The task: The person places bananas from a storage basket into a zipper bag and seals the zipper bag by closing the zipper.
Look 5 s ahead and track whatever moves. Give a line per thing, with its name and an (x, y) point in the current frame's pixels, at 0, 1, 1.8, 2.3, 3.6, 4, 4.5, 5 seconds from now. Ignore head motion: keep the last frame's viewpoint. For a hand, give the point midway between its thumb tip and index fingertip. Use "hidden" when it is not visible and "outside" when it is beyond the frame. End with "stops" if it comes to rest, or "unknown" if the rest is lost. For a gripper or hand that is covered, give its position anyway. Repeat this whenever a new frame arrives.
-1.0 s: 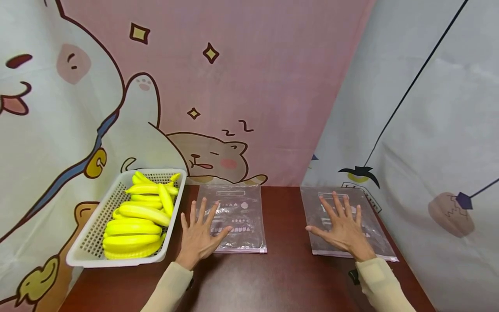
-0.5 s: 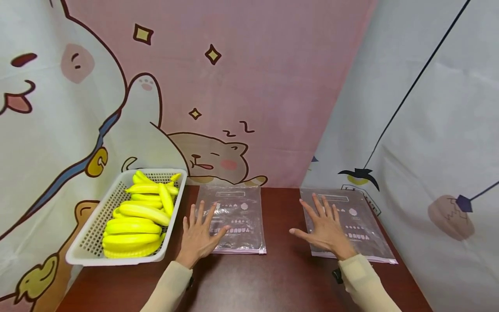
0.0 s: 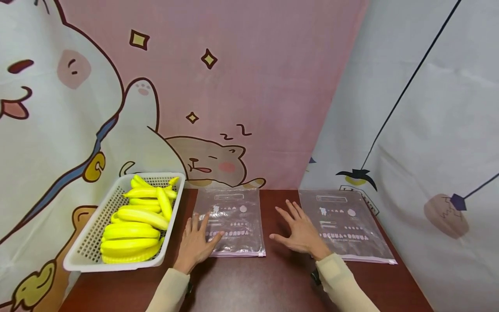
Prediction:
clear zipper bag with pink zipper: (230, 222) (228, 223) (234, 226) (240, 230) (237, 234) (241, 236) (246, 243) (246, 244)
left hand: (220, 224) (218, 237) (220, 236) (222, 235) (229, 245) (228, 243) stops
right hand: (279, 222) (255, 244) (254, 254) (252, 265) (256, 242) (256, 248) (253, 258) (254, 262)

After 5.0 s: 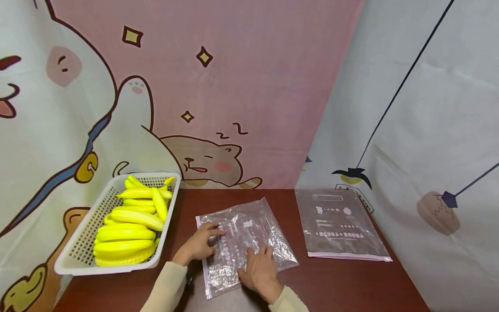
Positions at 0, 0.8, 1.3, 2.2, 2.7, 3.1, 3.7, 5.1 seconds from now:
clear zipper bag with pink zipper: (243, 244) (243, 244) (242, 244) (243, 242) (244, 244) (244, 249) (246, 243) (229, 223)
left hand: (223, 241) (206, 236) (205, 240) (216, 234) (231, 228) (240, 224) (236, 219) (207, 203)
right hand: (251, 262) (243, 251) (243, 254) (246, 247) (246, 230) (240, 223) (250, 222) (257, 214)

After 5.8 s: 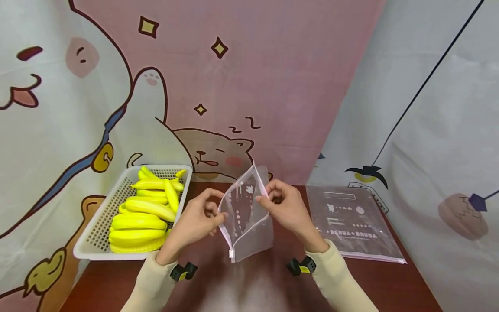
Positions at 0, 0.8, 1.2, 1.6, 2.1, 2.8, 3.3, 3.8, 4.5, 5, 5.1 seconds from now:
clear zipper bag with pink zipper: (247, 217) (233, 208) (239, 211) (244, 222) (243, 230) stops
left hand: (230, 206) (199, 201) (214, 202) (223, 211) (220, 213) (215, 203) (189, 196) (168, 203) (160, 207) (159, 203) (158, 203)
right hand: (265, 201) (275, 218) (270, 197) (272, 201) (266, 209) (275, 203) (275, 204) (273, 206) stops

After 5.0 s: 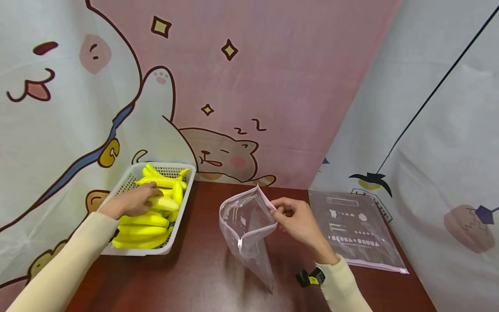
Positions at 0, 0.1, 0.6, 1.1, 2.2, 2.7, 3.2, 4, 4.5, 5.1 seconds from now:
clear zipper bag with pink zipper: (249, 233) (249, 233) (249, 233) (249, 233) (245, 233) (246, 234) (247, 241) stops
pale yellow banana: (158, 203) (158, 203) (160, 188) (166, 182) (200, 176) (223, 189) (229, 215) (223, 223) (220, 224) (232, 234)
left hand: (162, 201) (161, 201) (166, 190) (181, 183) (211, 167) (236, 182) (246, 207) (243, 215) (239, 221) (247, 217)
right hand: (276, 210) (275, 210) (275, 211) (275, 211) (271, 210) (271, 211) (270, 208) (271, 204) (268, 205) (260, 207)

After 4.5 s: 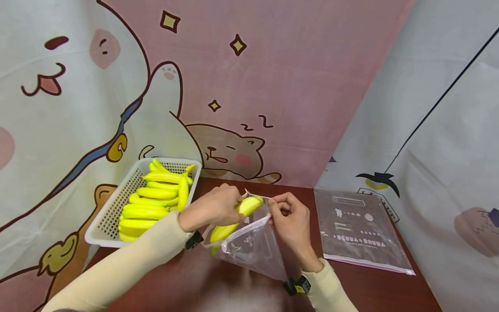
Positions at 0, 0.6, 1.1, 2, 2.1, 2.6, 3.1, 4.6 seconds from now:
clear zipper bag with pink zipper: (249, 240) (250, 238) (252, 239) (240, 219) (240, 216) (248, 215) (249, 219) (253, 221)
pale yellow banana: (233, 221) (242, 231) (258, 242) (230, 236) (224, 240) (243, 234) (245, 240) (251, 241)
left hand: (245, 218) (253, 215) (246, 208) (236, 199) (240, 197) (228, 201) (227, 204) (190, 181)
right hand: (275, 202) (267, 205) (272, 202) (271, 198) (270, 198) (286, 198) (288, 195) (291, 198)

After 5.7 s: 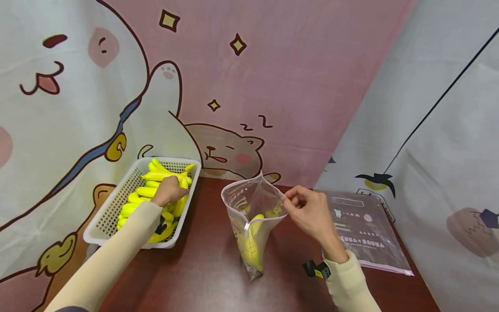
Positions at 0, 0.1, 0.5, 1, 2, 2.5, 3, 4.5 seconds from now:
bright yellow banana: (182, 198) (182, 196) (182, 189) (184, 180) (218, 170) (236, 166) (251, 178) (257, 224)
left hand: (188, 192) (188, 191) (186, 179) (188, 171) (218, 156) (237, 152) (252, 163) (254, 177)

